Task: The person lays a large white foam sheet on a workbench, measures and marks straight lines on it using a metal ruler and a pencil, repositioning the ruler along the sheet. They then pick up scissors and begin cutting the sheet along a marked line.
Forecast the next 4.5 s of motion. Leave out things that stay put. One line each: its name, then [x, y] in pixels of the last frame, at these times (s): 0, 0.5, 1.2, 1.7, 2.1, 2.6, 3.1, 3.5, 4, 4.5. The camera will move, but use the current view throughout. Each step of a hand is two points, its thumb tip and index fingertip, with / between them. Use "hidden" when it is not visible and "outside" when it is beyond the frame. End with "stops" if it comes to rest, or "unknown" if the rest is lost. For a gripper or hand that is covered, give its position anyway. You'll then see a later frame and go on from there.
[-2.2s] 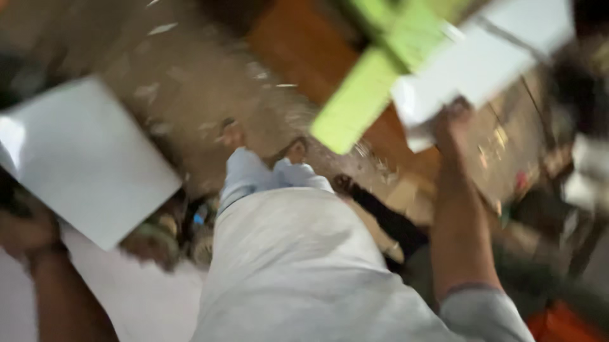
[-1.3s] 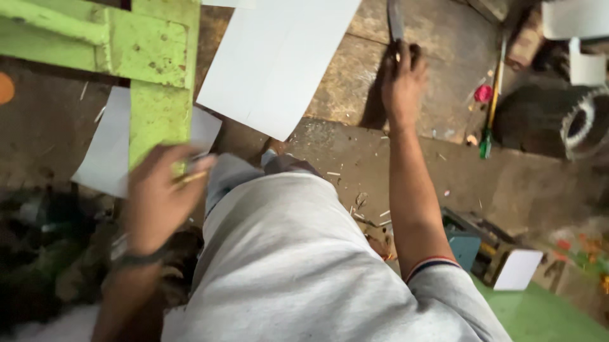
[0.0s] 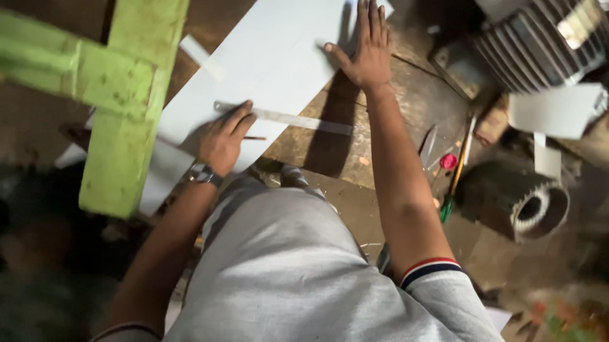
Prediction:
large white foam sheet: [262, 81] [308, 98] [330, 105] [322, 111] [312, 115] [292, 122] [373, 107] [383, 118] [371, 112] [371, 112]
metal ruler: [284, 118] [312, 131] [337, 132] [327, 128] [317, 145] [308, 146] [364, 138] [355, 136] [359, 108] [307, 120]
pencil: [249, 138] [287, 141] [313, 136] [308, 138] [291, 145] [283, 149] [323, 128] [298, 109] [284, 113] [269, 95]
left hand: [238, 129]/[252, 116] [276, 133]/[291, 117] [299, 127]/[325, 115] [299, 128]/[318, 120] [281, 135]/[300, 128] [273, 142]/[294, 134] [300, 123]/[325, 101] [295, 113]/[300, 87] [284, 114]/[291, 89] [271, 101]/[275, 67]
right hand: [327, 47]/[365, 2] [398, 115]/[403, 110] [397, 126]/[433, 114] [360, 138]/[367, 125] [395, 114]/[431, 94] [363, 148]/[372, 128] [430, 150]/[462, 155] [364, 164]/[377, 153] [364, 147]/[369, 146] [315, 133]/[309, 118]

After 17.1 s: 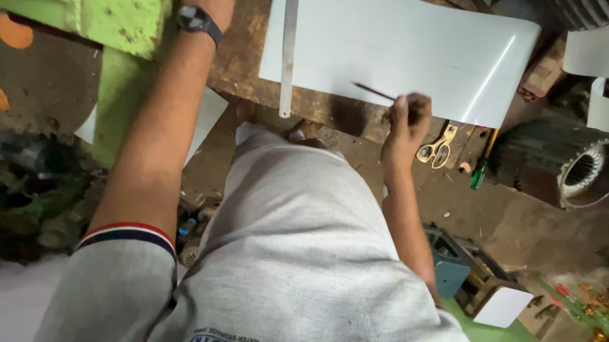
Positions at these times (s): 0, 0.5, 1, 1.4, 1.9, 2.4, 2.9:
metal ruler: [289, 48] [289, 48] [318, 63] [320, 77] stops
pencil: [381, 94] [351, 75] [328, 64] [351, 113] [309, 106] [287, 90] [285, 96]
small white strip: hidden [274, 48] [271, 80] [265, 89] stops
right hand: [401, 100]/[404, 101] [345, 98]/[340, 78] [320, 100]/[319, 76] [341, 100]/[340, 89] [302, 100]/[304, 95] [278, 84]/[283, 77] [277, 88]/[280, 83]

